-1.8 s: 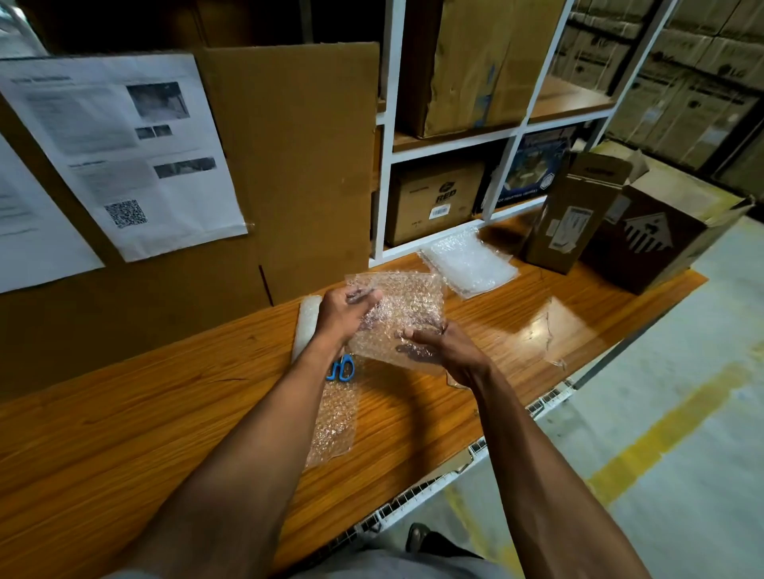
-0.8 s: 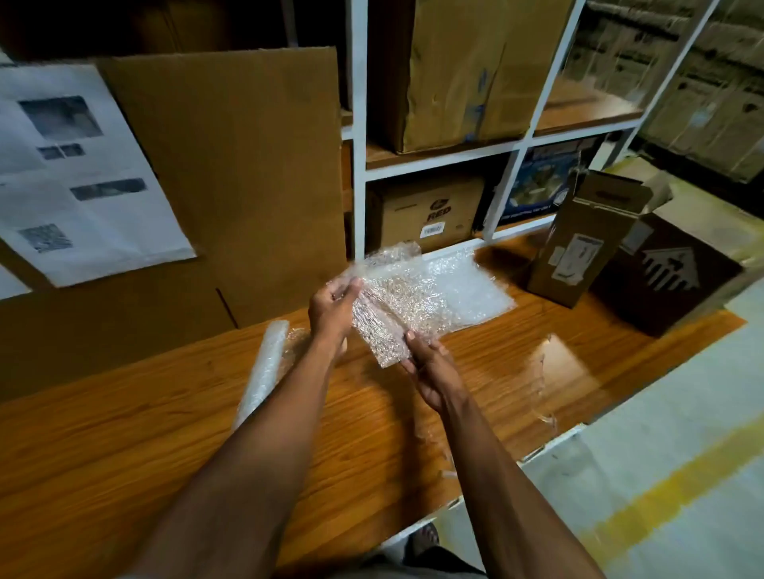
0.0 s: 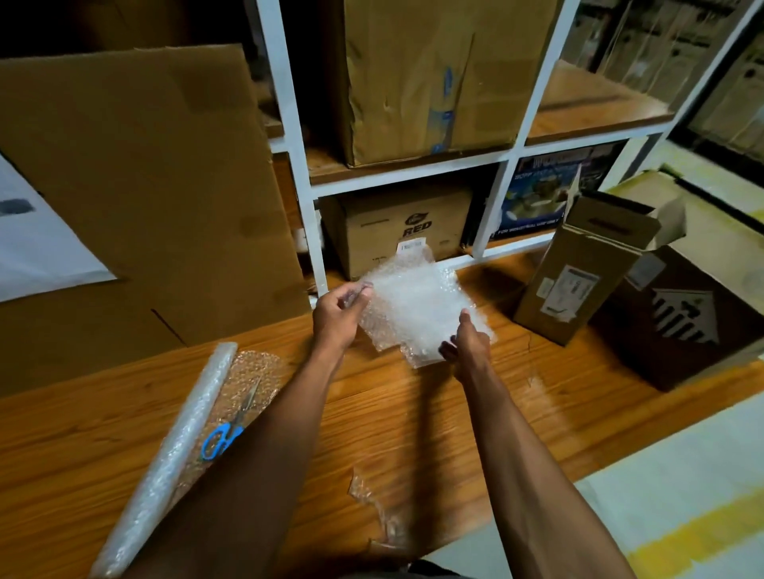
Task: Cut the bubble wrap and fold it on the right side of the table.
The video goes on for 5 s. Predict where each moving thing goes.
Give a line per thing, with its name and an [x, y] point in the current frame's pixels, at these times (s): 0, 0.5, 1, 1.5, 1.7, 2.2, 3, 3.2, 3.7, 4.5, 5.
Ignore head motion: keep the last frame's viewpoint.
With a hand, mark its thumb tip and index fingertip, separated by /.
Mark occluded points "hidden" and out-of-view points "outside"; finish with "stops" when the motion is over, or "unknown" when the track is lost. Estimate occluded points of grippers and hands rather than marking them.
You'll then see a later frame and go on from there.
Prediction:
folded bubble wrap sheet: [409, 298] [424, 312] [420, 323] [434, 317] [432, 317] [433, 317] [430, 320] [432, 317] [436, 312] stops
left hand: [370, 288]/[367, 283] [402, 340]/[413, 322] [391, 315]/[375, 300] [410, 301]/[392, 285] [409, 303]/[391, 285] [411, 304]/[386, 283] [430, 317]/[399, 287] [424, 312]/[390, 285] [382, 329]/[365, 310] [206, 466]/[214, 438] [210, 477]/[220, 451]
right hand: [460, 312]/[449, 333] [422, 306]/[422, 310] [435, 300]/[428, 295] [457, 290]/[462, 279] [457, 294]/[461, 283] [428, 300]/[430, 282] [432, 299]/[440, 279] [437, 289]/[453, 273] [413, 334]/[412, 316] [228, 473]/[258, 462] [210, 503]/[229, 503]

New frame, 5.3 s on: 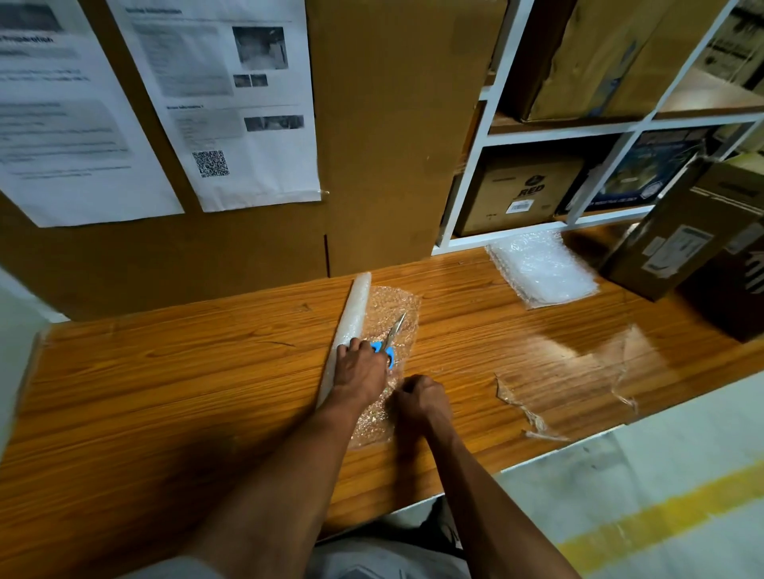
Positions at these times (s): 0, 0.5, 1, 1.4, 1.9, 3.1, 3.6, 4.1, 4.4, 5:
bubble wrap roll: [346, 335] [339, 362] [341, 367] [338, 355] [362, 356] [338, 347] [342, 346] [343, 356] stops
blue-handled scissors: [386, 346] [380, 352] [364, 352] [341, 340] [370, 331] [340, 351] [361, 373] [361, 477] [349, 502] [344, 500]
left hand: [382, 368]/[380, 359] [378, 367]/[360, 357] [380, 366]/[379, 370] [357, 356]/[351, 355] [378, 348]/[379, 347] [342, 359]/[349, 366] [368, 405]/[362, 397] [378, 504]/[360, 510] [359, 535]/[352, 540] [348, 518]/[345, 533]
right hand: [396, 391]/[400, 397] [393, 393]/[398, 397] [389, 371]/[393, 385] [414, 369]/[412, 377] [434, 367]/[433, 372] [437, 393]/[465, 381] [394, 457]/[398, 424] [403, 443]/[400, 446] [406, 441]/[403, 445] [402, 429]/[409, 453]

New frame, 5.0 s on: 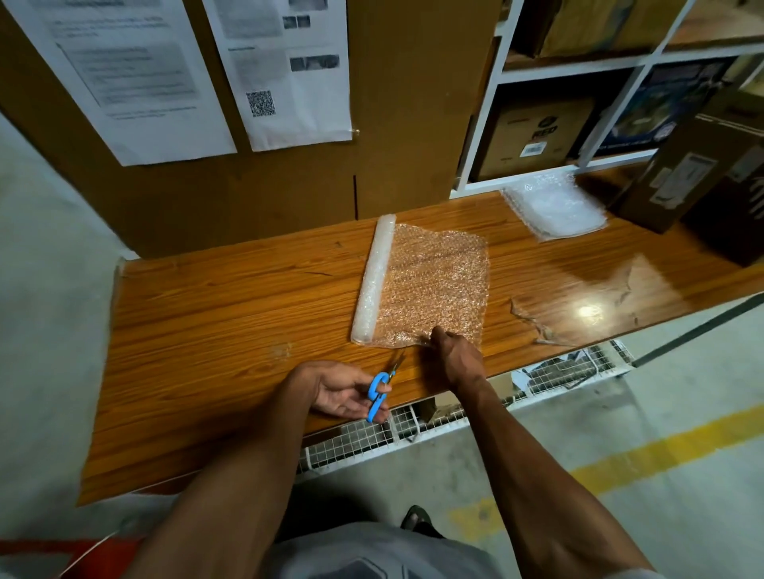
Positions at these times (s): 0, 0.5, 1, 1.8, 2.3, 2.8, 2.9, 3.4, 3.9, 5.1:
blue-handled scissors: [383, 384] [383, 378] [383, 376] [389, 370] [389, 369] [391, 370] [392, 371] [393, 363] [401, 355] [407, 332]
left hand: [390, 386]/[386, 405] [394, 379]/[390, 396] [390, 378]/[389, 390] [396, 380]/[394, 388] [393, 382]/[393, 389] [398, 378]/[395, 387] [397, 377]/[396, 386] [394, 378]/[393, 379] [404, 365]/[405, 368] [410, 345]/[411, 348]
right hand: [430, 327]/[435, 353] [426, 362]/[413, 331] [424, 356]/[412, 329] [419, 350]/[416, 356] [421, 366]/[404, 341] [415, 344]/[423, 316] stops

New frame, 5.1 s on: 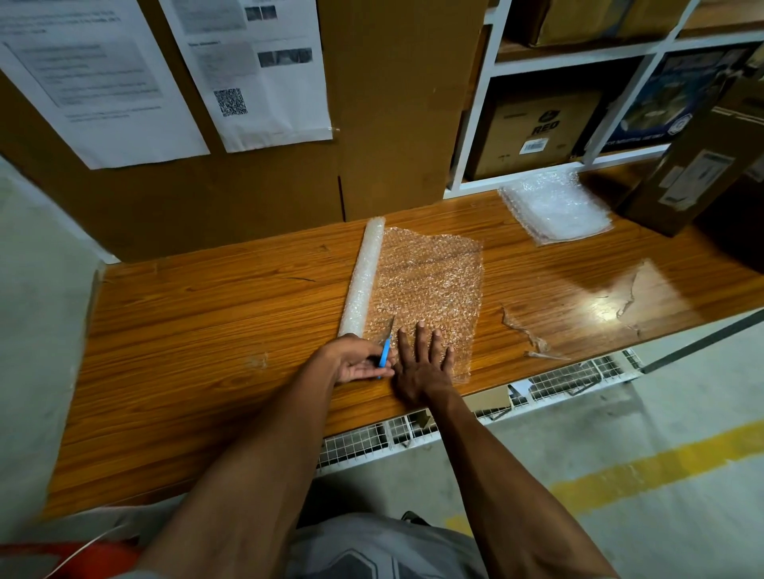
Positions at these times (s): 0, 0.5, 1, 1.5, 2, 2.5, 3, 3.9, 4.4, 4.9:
blue-handled scissors: [387, 345] [388, 346] [391, 340] [391, 337] [391, 331] [395, 332] [402, 322] [403, 315] [405, 310] [413, 305]
left hand: [389, 359]/[391, 362] [390, 354]/[391, 361] [392, 349]/[398, 355] [391, 350]/[397, 352] [393, 338]/[402, 342] [396, 349]/[400, 351] [400, 330]/[408, 332] [398, 321]/[404, 326] [401, 322]/[406, 326] [409, 313]/[415, 315]
right hand: [393, 361]/[408, 329] [396, 360]/[405, 330] [399, 347]/[409, 315] [389, 345]/[421, 311] [409, 337]/[424, 309] [413, 338]/[432, 310] [411, 338]/[431, 305] [412, 332]/[430, 295] [415, 322]/[433, 297] [422, 317]/[439, 292]

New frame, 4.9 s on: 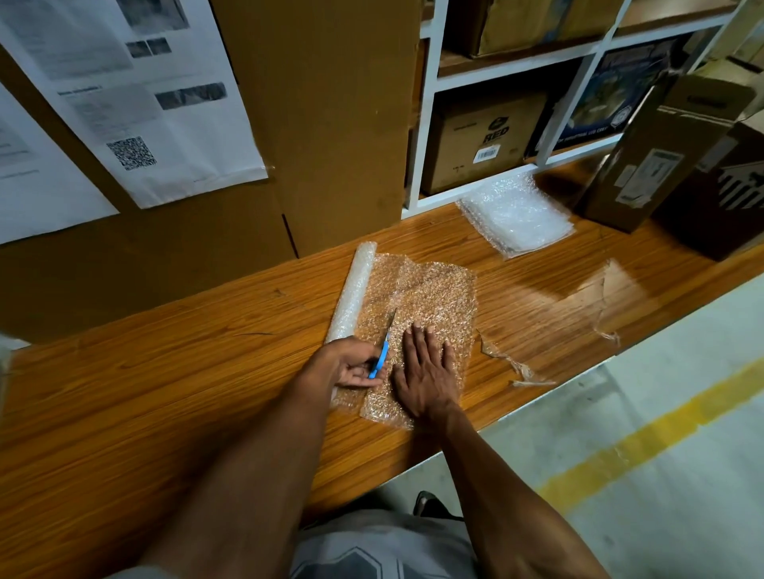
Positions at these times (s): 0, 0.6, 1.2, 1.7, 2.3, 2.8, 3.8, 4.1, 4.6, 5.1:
blue-handled scissors: [384, 350] [386, 342] [384, 338] [387, 336] [389, 323] [395, 322] [392, 315] [396, 306] [400, 307] [403, 296]
left hand: [382, 360]/[389, 361] [385, 349]/[391, 353] [385, 350]/[389, 352] [389, 344]/[392, 348] [395, 337]/[392, 339] [394, 329]/[396, 334] [402, 320]/[393, 331] [403, 316]/[399, 323] [401, 318]/[405, 321] [409, 307]/[407, 313]
right hand: [396, 363]/[411, 330] [397, 361]/[410, 330] [398, 356]/[409, 328] [405, 324]/[412, 297] [404, 325]/[418, 299] [403, 327]/[420, 299] [399, 328]/[420, 295] [399, 326]/[421, 295] [409, 313]/[425, 286] [408, 315]/[427, 288]

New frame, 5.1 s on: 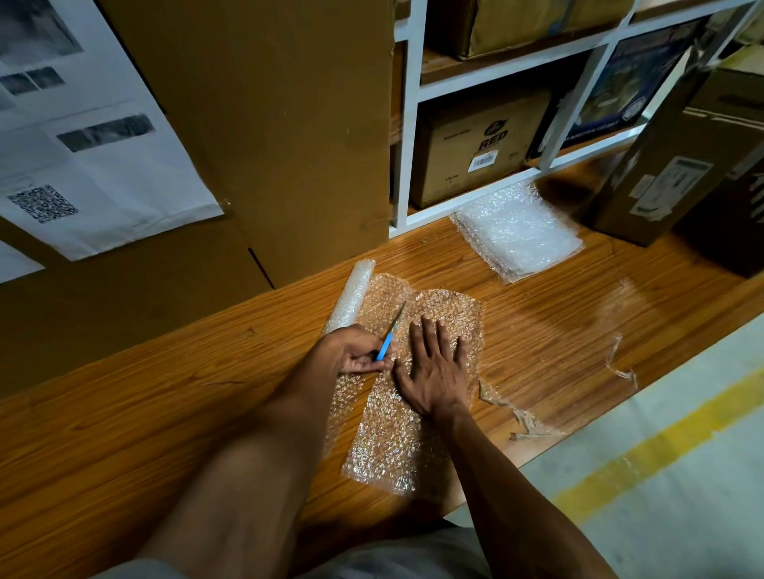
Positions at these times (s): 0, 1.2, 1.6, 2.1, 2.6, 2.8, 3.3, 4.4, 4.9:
bubble wrap roll: [340, 321] [340, 321] [340, 321] [325, 312] [328, 317] [324, 333] stops
blue-handled scissors: [389, 338] [400, 322] [390, 311] [365, 308] [352, 311] [353, 327] [361, 336] stops
rectangular bubble wrap piece: [418, 386] [417, 385] [416, 385] [417, 387] [420, 398] [422, 400] [423, 402] [409, 388] [398, 372]
left hand: [397, 351]/[394, 357] [403, 329]/[405, 335] [396, 321]/[396, 326] [360, 323]/[349, 318] [348, 327]/[343, 325] [347, 342]/[333, 339] [380, 372]/[381, 372] [394, 364]/[407, 347] [349, 377]/[363, 360]
right hand: [396, 359]/[418, 323] [395, 358]/[423, 321] [397, 358]/[423, 321] [400, 355]/[420, 323] [409, 376]/[433, 341] [410, 381]/[434, 347] [428, 383]/[456, 357] [455, 382]/[448, 366] [432, 400]/[431, 416]

